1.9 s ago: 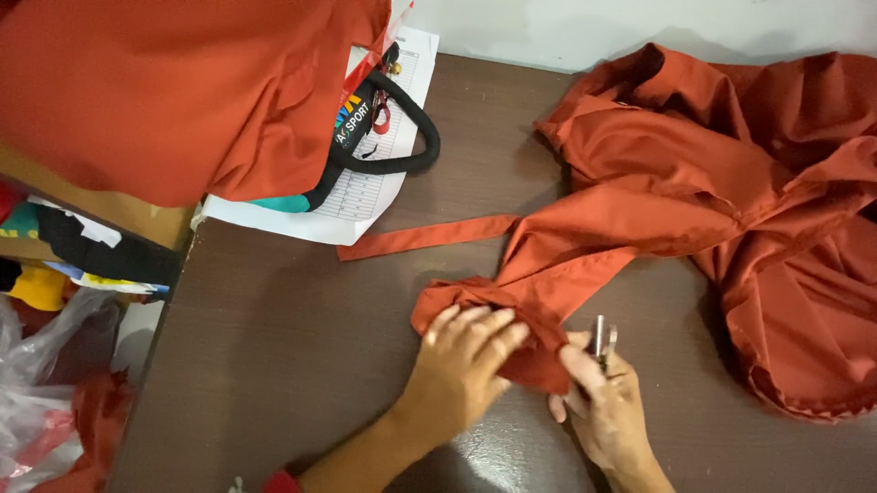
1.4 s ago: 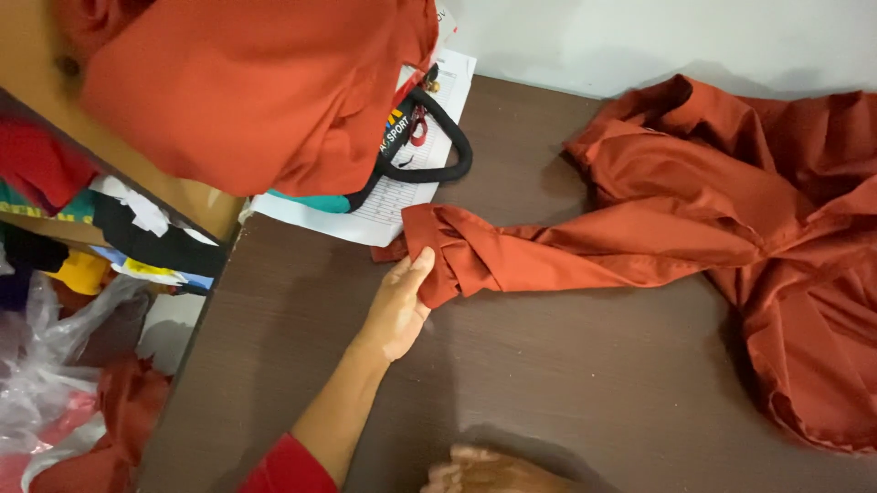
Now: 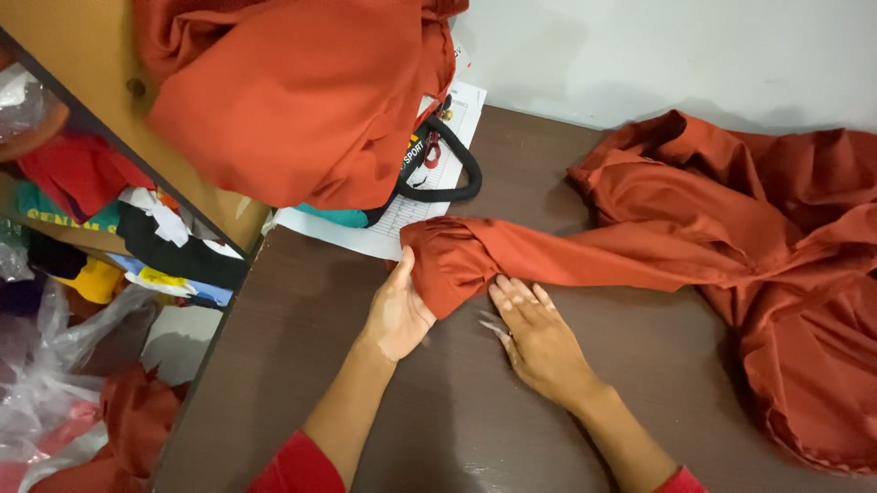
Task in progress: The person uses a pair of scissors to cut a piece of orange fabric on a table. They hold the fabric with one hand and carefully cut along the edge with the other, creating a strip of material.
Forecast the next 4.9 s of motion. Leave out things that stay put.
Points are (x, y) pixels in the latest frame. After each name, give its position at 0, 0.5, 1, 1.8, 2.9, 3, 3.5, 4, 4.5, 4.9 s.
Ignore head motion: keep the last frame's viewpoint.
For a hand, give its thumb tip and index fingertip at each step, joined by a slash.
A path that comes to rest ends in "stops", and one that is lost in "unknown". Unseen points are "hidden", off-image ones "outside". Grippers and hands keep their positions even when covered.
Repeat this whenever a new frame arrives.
small metal thread snips: (499, 330) hidden hidden (546, 358) (535, 353) (537, 352) (542, 351) (557, 368) (476, 403) (465, 456)
left hand: (407, 246)/(441, 236) (408, 243)/(449, 233) (407, 241)/(451, 233) (485, 311)/(499, 321) (492, 317)/(487, 333) (498, 320)/(484, 343) (506, 326)/(474, 353) (513, 338)/(480, 364) (467, 285)/(458, 301) (454, 280)/(464, 270)
right hand: (501, 333)/(491, 291) (518, 428)/(498, 429) (518, 407)/(512, 418) (515, 348)/(529, 331) (529, 356)/(532, 347) (529, 356)/(534, 347) (536, 356)/(539, 348) (543, 359)/(540, 358) (485, 404)/(457, 368) (481, 402)/(472, 371)

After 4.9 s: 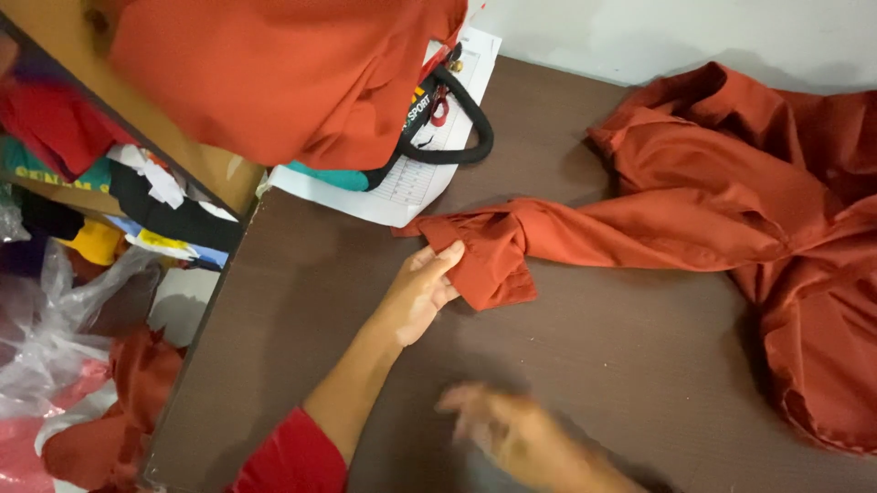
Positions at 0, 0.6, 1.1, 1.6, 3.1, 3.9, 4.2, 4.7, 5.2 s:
orange long-sleeved garment: (778, 249) (786, 253) (803, 248) (802, 253) (810, 253) (813, 252) (815, 254) (811, 253) (807, 255)
small metal thread snips: (469, 427) (521, 284) (576, 325) (597, 332) hidden (551, 346) (553, 346) (592, 340) (623, 333)
left hand: (462, 248)/(473, 238) (505, 304)/(485, 260) (467, 260)/(490, 276) (522, 324)/(516, 322) (535, 339)/(533, 329) (530, 324)/(527, 320) (533, 325)/(536, 319) (536, 336)/(508, 350) (474, 272)/(454, 290)
right hand: (487, 374)/(478, 343) (509, 294)/(521, 282) (536, 332)/(533, 324) (562, 324)/(553, 330) (581, 335)/(558, 340) (538, 346)/(548, 347) (540, 345)/(547, 356) (557, 333)/(562, 344) (584, 328)/(595, 338)

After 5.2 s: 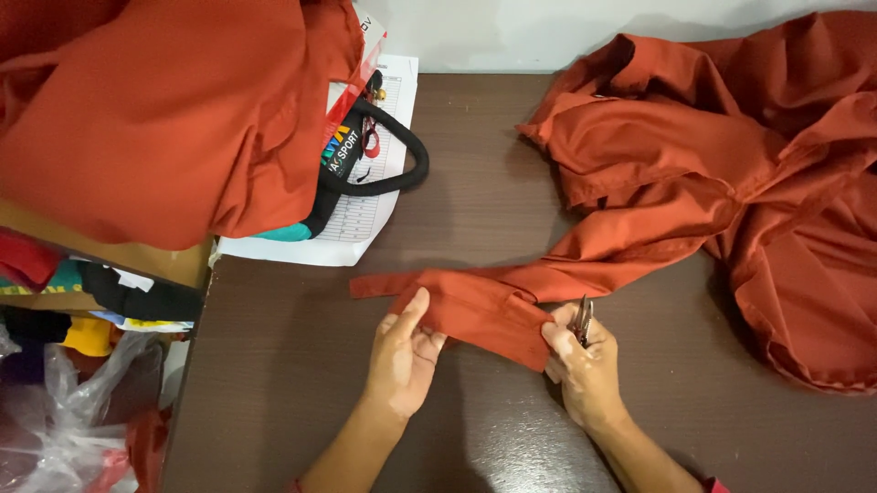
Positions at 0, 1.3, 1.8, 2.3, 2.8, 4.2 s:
small metal thread snips: (584, 322) (575, 336) (511, 388) (473, 329) (601, 278) (558, 333)
left hand: (426, 295)/(410, 317) (407, 293)/(422, 299) (401, 288)/(386, 328) (407, 292)/(396, 258) (389, 296)/(402, 313) (477, 330)/(480, 338)
right hand: (546, 325)/(557, 333) (552, 321)/(558, 340) (501, 362)/(487, 338) (484, 335)/(467, 304) (585, 268)/(581, 254) (523, 320)/(516, 327)

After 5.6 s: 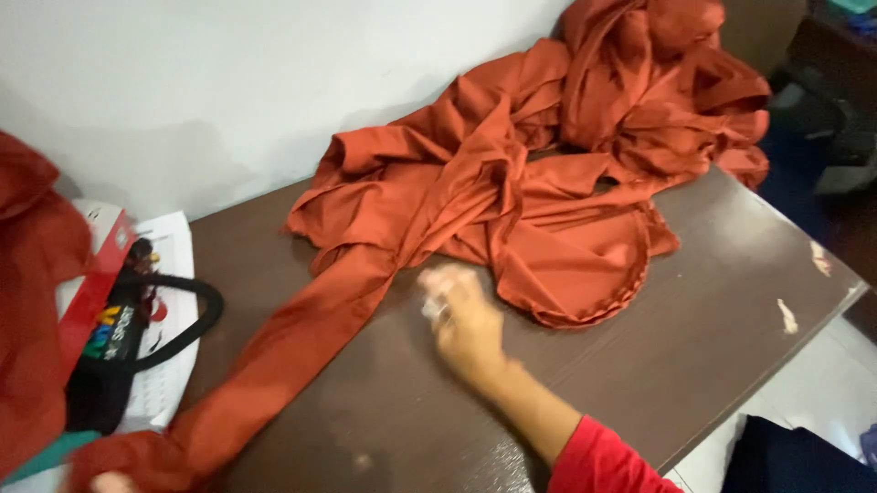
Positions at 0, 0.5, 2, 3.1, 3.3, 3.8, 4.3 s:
orange long-sleeved garment: hidden (456, 211) (468, 265) (482, 244) (470, 257) (460, 255) (462, 242)
small metal thread snips: (437, 310) (425, 247) (492, 323) (557, 341) (546, 344) (453, 419) (452, 386)
right hand: (435, 307)/(424, 282) (414, 259)/(425, 244) (461, 346)/(448, 340) (538, 332)/(528, 324) (527, 338)/(518, 331) (432, 440)/(407, 412) (428, 408)/(430, 418)

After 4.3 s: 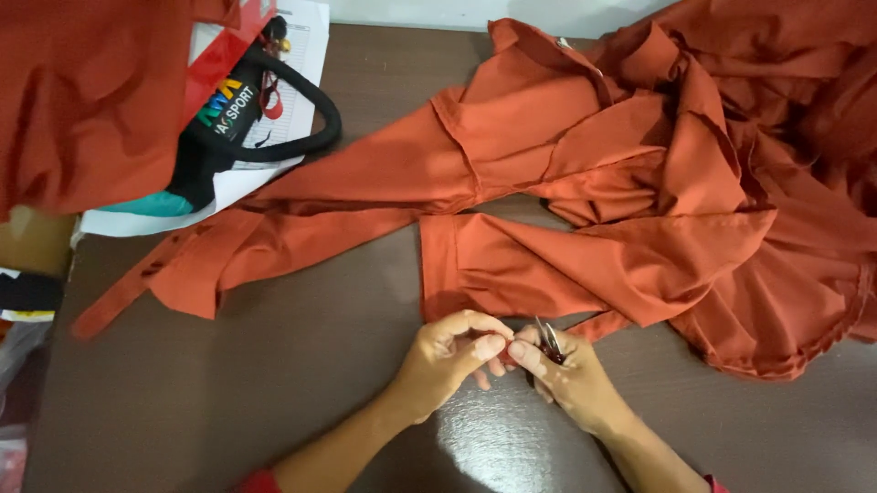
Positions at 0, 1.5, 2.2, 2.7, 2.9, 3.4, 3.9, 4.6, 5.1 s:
orange long-sleeved garment: (665, 199) (656, 194) (663, 194) (656, 197) (646, 200) (633, 184) (621, 144) (595, 163) (606, 150)
small metal thread snips: (550, 342) (535, 368) (573, 372) (591, 332) (614, 331) (605, 300) (615, 187) (504, 306) (529, 332)
left hand: (501, 342)/(511, 340) (509, 368)/(514, 360) (477, 334)/(492, 318) (428, 284)/(420, 289) (442, 286)/(425, 278) (368, 248)/(372, 259) (402, 263)/(401, 241) (446, 306)/(442, 300) (452, 306)/(442, 311)
right hand: (515, 351)/(508, 359) (519, 373)/(513, 372) (527, 370)/(531, 384) (572, 349)/(582, 339) (582, 334)/(593, 314) (592, 308)/(616, 269) (611, 197)/(612, 168) (463, 312)/(474, 332) (488, 329)/(489, 336)

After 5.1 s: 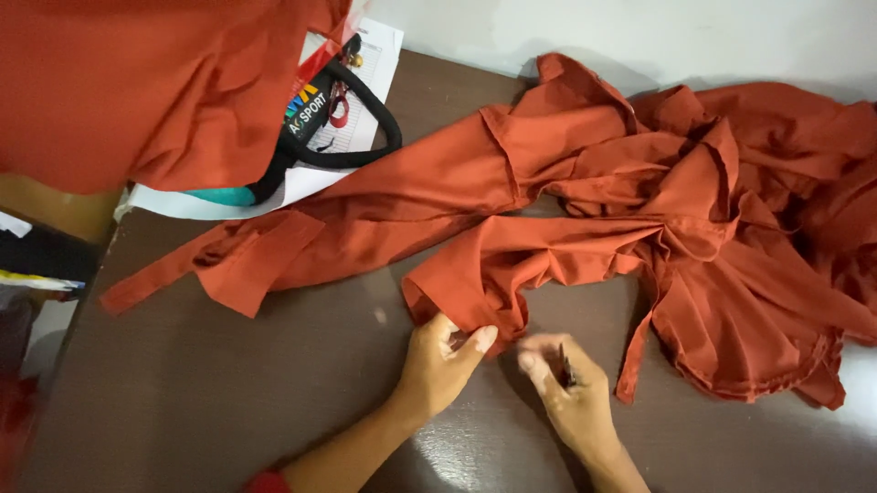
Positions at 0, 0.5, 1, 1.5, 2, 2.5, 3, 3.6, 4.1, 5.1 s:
small metal thread snips: (566, 368) (560, 370) (557, 354) (530, 388) (550, 378) (539, 400) (546, 379) (552, 366) (564, 368) (534, 359)
left hand: (489, 333)/(477, 336) (496, 340)/(474, 345) (499, 348)/(487, 347) (489, 332)/(472, 338) (492, 334)/(479, 332) (490, 330)/(474, 331) (496, 334)/(474, 343) (507, 350)/(484, 359) (491, 333)/(479, 340) (492, 328)/(477, 342)
right hand: (526, 360)/(526, 367) (533, 347)/(526, 345) (513, 355)/(519, 362) (507, 375)/(500, 375) (513, 361)/(519, 344) (508, 391)/(510, 402) (525, 352)/(522, 357) (518, 354)/(516, 365) (542, 384)/(530, 385) (522, 362)/(529, 345)

